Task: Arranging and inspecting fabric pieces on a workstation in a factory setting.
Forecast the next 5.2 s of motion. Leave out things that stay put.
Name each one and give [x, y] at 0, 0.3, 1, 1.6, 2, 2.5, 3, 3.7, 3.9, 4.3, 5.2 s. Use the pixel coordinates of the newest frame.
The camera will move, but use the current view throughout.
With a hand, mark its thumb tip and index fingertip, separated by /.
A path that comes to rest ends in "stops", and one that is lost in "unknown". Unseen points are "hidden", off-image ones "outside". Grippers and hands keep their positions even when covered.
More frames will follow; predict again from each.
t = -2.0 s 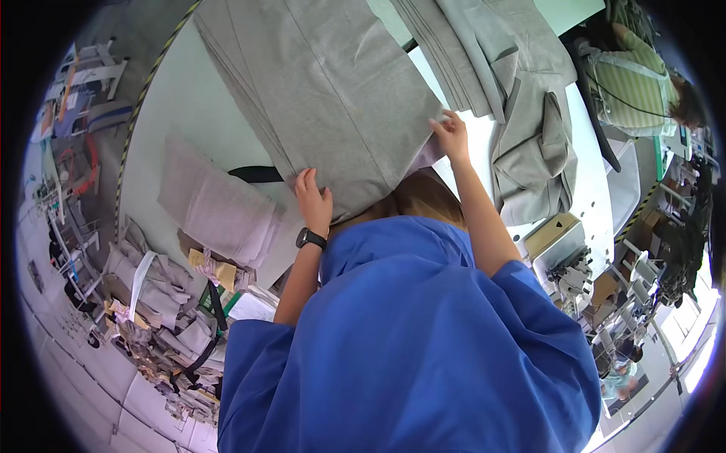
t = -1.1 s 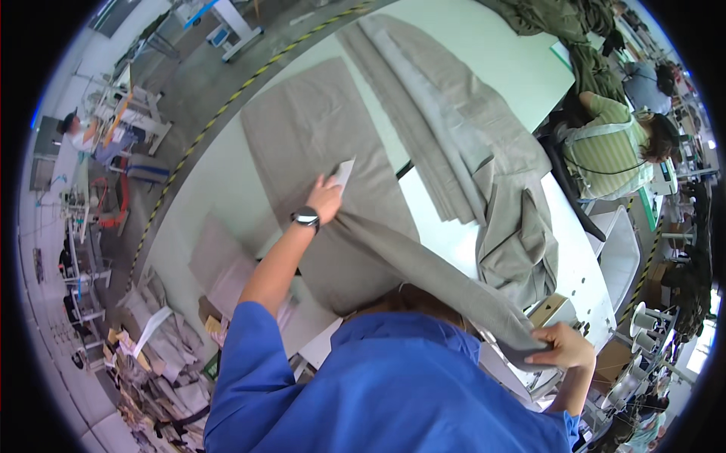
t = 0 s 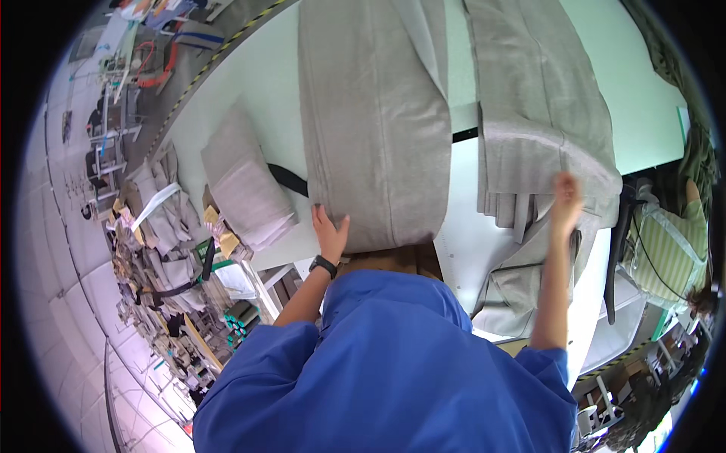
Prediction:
stack of grey fabric panels: [377, 125] [374, 118] [384, 105] [378, 134] [420, 160] [457, 168] [464, 87] [372, 125] [370, 126] [361, 122] [361, 126]
left hand: [351, 217]/[329, 202] [353, 209]/[343, 204] [412, 246]/[413, 238] [335, 81]/[346, 87] [435, 197]/[448, 196] outside/[427, 4] unknown
right hand: [558, 181]/[563, 176] [414, 208]/[423, 207] [422, 211]/[437, 207] [400, 278]/[412, 270] [396, 283]/[411, 276] [490, 322]/[514, 316] [496, 346]/[505, 321] [449, 234]/[464, 231] [437, 222]/[445, 221] [399, 231]/[407, 235] [395, 225]/[400, 223]

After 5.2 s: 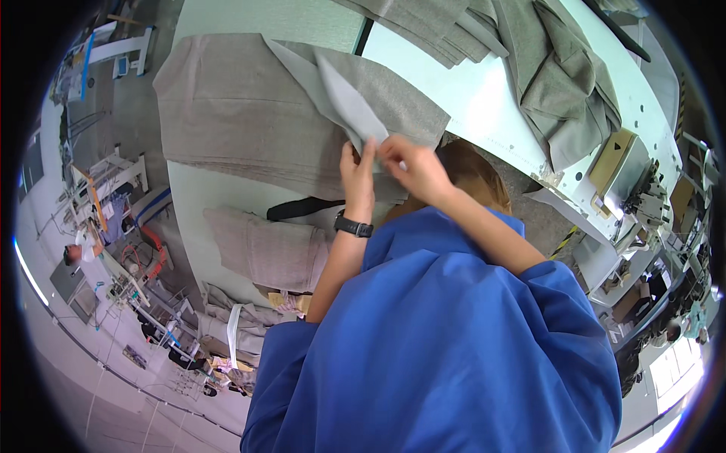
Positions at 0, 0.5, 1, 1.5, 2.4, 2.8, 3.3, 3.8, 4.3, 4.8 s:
left hand: [365, 143]/[364, 139] [377, 149]/[378, 133] [385, 148]/[384, 133] [383, 137]/[386, 134] [386, 148]/[384, 133] [384, 148]/[383, 135] [374, 147]/[373, 136] [364, 157]/[361, 142] [342, 160]/[342, 156] [356, 158]/[355, 148]
right hand: [397, 152]/[399, 147] [437, 123]/[443, 119] [439, 120]/[447, 121] [434, 123]/[441, 126] [441, 120]/[448, 121] [440, 120]/[446, 120] [420, 138]/[428, 134] [429, 128]/[435, 126] [432, 120]/[438, 117] [419, 133]/[426, 129]

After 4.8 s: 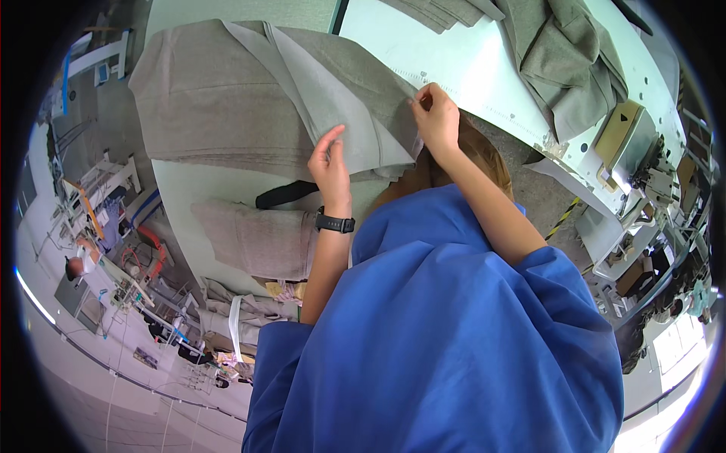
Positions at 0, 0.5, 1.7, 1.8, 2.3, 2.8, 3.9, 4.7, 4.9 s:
stack of grey fabric panels: [269, 102] [266, 101] [265, 105] [251, 107] [244, 104] [267, 105] stops
loose grey fabric piece: [567, 60] [567, 60] [567, 60] [567, 60] [567, 60] [568, 42] [659, 96] [91, 227] [218, 266]
left hand: [342, 136]/[340, 125] [326, 147]/[327, 151] [331, 157]/[330, 155] [332, 157]/[331, 155] [358, 148]/[345, 146] [443, 144]/[441, 115] outside [153, 389]/[138, 375] [329, 223]/[305, 226]
right hand: [411, 104]/[417, 100] [418, 93]/[422, 82] [405, 136]/[412, 135] [381, 165]/[387, 162] [392, 175]/[395, 166] [567, 53]/[585, 61] unknown

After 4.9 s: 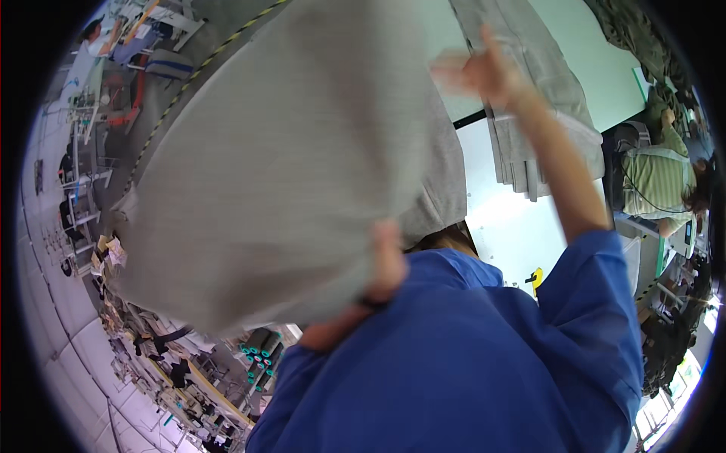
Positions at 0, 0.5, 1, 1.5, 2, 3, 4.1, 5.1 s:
stack of grey fabric panels: [442, 181] [442, 181] [401, 158] [390, 187] [390, 187] hidden hidden hidden
stack of grey fabric panels: [533, 102] [533, 102] [533, 102] [533, 102] [546, 89] [564, 140] [570, 158] [582, 167]
loose grey fabric piece: [289, 170] [400, 113] [400, 115] [375, 122] [391, 101] stops
left hand: [390, 224]/[372, 212] [374, 177]/[377, 174] [313, 30]/[318, 38] [340, 135]/[326, 115] [529, 163]/[533, 142] [499, 216]/[500, 206] [539, 191]/[534, 178] [547, 195]/[545, 192]
right hand: [483, 24]/[439, 54] [473, 179]/[455, 179] [433, 221]/[430, 210] [527, 193]/[529, 193] [511, 192]/[517, 181] [509, 212]/[510, 204] [550, 210]/[550, 209] [565, 222]/[566, 223]

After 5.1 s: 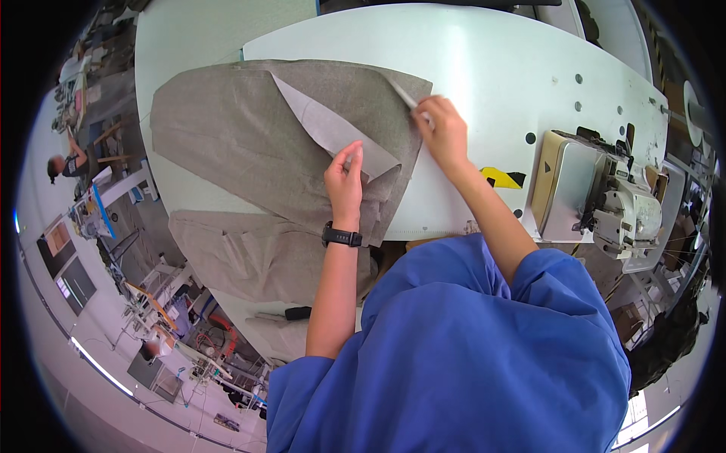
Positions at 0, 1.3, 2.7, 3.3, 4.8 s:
stack of grey fabric panels: [289, 142] [285, 143] [280, 147] [280, 148] [267, 153]
left hand: [359, 151]/[360, 145] [335, 163]/[322, 153] [337, 176]/[333, 163] [329, 176]/[322, 185] [332, 176]/[328, 169]
right hand: [421, 114]/[425, 110] [428, 94]/[435, 93] [414, 92]/[418, 90] [403, 117]/[409, 112] [369, 155]/[370, 141]

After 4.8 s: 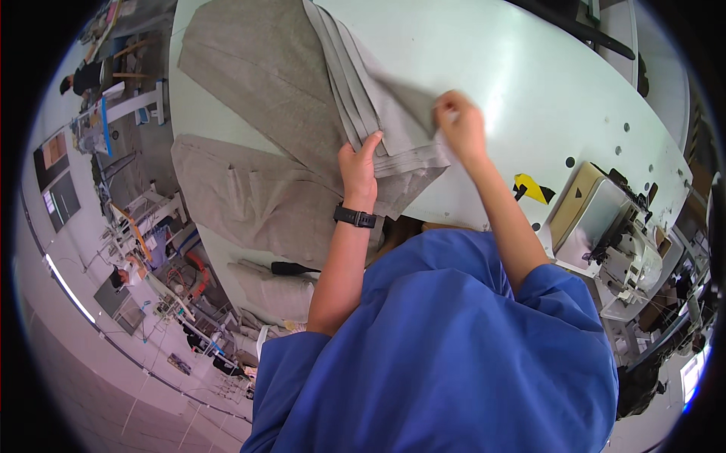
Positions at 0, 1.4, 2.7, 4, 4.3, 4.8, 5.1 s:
stack of grey fabric panels: [312, 91] [327, 103] [327, 113] [332, 103] [329, 99] [330, 102] [325, 92]
left hand: [378, 133]/[374, 125] [396, 144]/[393, 127] [388, 140]/[391, 131] [398, 137]/[407, 140] [406, 140]/[415, 135] [416, 133]/[409, 123] [426, 131]/[423, 124]
right hand: [421, 124]/[427, 111] [410, 133]/[415, 127] [452, 95]/[457, 94] [428, 135]/[428, 124] [423, 135]/[423, 125] [453, 116]/[454, 130] [440, 134]/[438, 124]

